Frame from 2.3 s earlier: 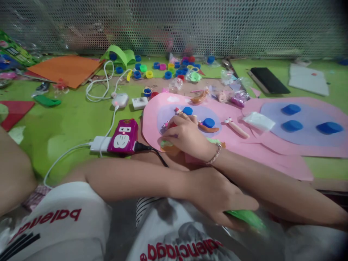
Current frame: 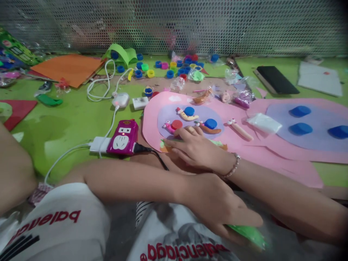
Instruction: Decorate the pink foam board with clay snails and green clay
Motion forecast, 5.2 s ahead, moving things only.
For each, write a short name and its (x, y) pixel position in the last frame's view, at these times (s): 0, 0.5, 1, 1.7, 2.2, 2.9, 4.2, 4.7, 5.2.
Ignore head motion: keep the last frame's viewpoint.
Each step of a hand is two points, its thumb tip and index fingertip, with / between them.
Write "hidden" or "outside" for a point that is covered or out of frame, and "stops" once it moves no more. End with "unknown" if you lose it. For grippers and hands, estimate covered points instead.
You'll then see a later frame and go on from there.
green clay in clear plastic bag: (250, 235) (250, 236) (250, 237) (250, 237) (250, 237) (250, 238) (248, 246) (249, 245) (250, 243)
left hand: (260, 256)/(241, 223) (260, 255)/(241, 223) (251, 250)/(242, 224) (245, 243)/(242, 224) (245, 246)/(244, 225) (252, 253)/(241, 225) (251, 258)/(243, 231) (249, 254)/(245, 231) (236, 240)/(241, 228)

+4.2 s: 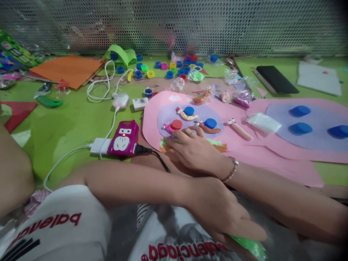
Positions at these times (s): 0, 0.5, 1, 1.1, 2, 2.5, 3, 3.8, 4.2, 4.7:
green clay in clear plastic bag: (251, 246) (252, 246) (252, 243) (252, 243) (251, 244) (251, 244) (251, 244) (247, 239) (239, 229) (235, 178)
left hand: (253, 259)/(245, 232) (252, 255)/(247, 231) (238, 241)/(243, 228) (237, 241)/(243, 228) (241, 244)/(244, 228) (247, 251)/(242, 228) (248, 251)/(242, 228) outside/(236, 225) (256, 260)/(237, 222) (260, 192)/(242, 186)
right hand: (171, 150)/(166, 140) (175, 144)/(166, 139) (176, 147)/(166, 140) (176, 147)/(166, 140) (179, 146)/(168, 141) (179, 146)/(168, 140) (177, 147)/(166, 140) (174, 149)/(164, 139) (208, 125)/(193, 124) (218, 133)/(222, 144)

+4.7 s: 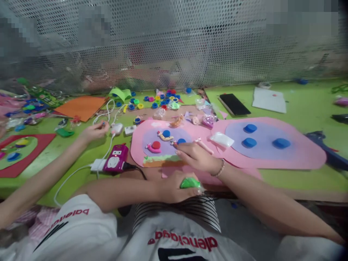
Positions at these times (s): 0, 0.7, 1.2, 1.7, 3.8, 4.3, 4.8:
green clay in clear plastic bag: (190, 184) (177, 163) (175, 171) (179, 173) (175, 172) (174, 168) (174, 165)
left hand: (201, 192)/(198, 190) (188, 169)/(183, 172) (189, 175)/(185, 178) (187, 178)/(185, 178) (180, 175)/(181, 180) unknown
right hand: (176, 151)/(183, 159) (184, 161)/(190, 167) (180, 171)/(186, 172) (196, 145)/(198, 155) (94, 85)/(91, 102) (127, 140)/(122, 146) (157, 145)/(159, 150)

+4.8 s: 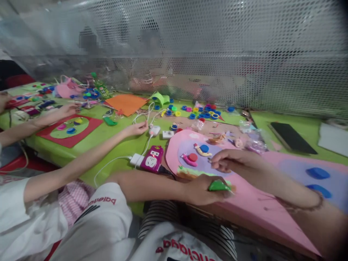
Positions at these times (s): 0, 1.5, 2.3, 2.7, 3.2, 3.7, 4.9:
green clay in clear plastic bag: (220, 186) (217, 181) (225, 231) (214, 175) (215, 174) (217, 180) (227, 209)
left hand: (230, 193)/(228, 193) (229, 186)/(225, 187) (234, 250)/(228, 238) (224, 179)/(219, 183) (226, 177)/(217, 184) (230, 186)/(218, 190) (241, 224)/(233, 217)
right hand: (217, 161)/(212, 165) (224, 168)/(220, 166) (206, 171)/(207, 171) (218, 162)/(215, 161) (223, 166)/(214, 167) (223, 175)/(211, 174) (216, 167)/(209, 162)

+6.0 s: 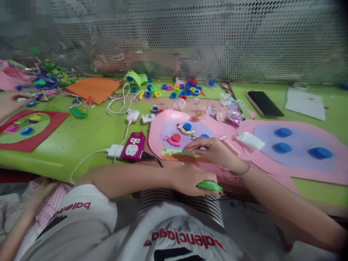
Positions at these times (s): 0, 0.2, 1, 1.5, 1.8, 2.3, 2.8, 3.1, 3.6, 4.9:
left hand: (219, 197)/(214, 190) (220, 198)/(213, 191) (219, 200)/(212, 190) (220, 201)/(213, 193) (219, 201)/(214, 192) (218, 203)/(214, 192) (219, 202)/(214, 192) (219, 208)/(214, 195) (218, 207)/(213, 194) (219, 205)/(214, 194)
right hand: (190, 151)/(186, 148) (190, 147)/(186, 146) (174, 146)/(173, 147) (171, 148)/(166, 150) (170, 147)/(164, 150) (169, 147)/(164, 148) (174, 147)/(165, 149) (175, 151)/(165, 149) (176, 151)/(167, 151) (175, 152)/(165, 153)

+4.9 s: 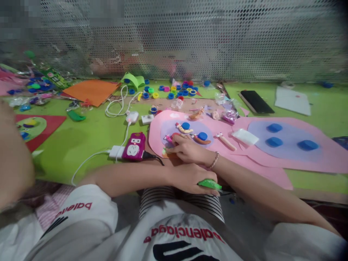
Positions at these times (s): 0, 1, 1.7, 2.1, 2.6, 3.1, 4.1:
green clay in clear plastic bag: (209, 185) (209, 183) (209, 185) (209, 186) (210, 186) (210, 188) (210, 193)
left hand: (220, 198)/(215, 189) (220, 196)/(214, 187) (220, 197)/(215, 188) (220, 199)/(215, 190) (219, 199)/(214, 189) (218, 203)/(213, 191) (217, 209)/(213, 197)

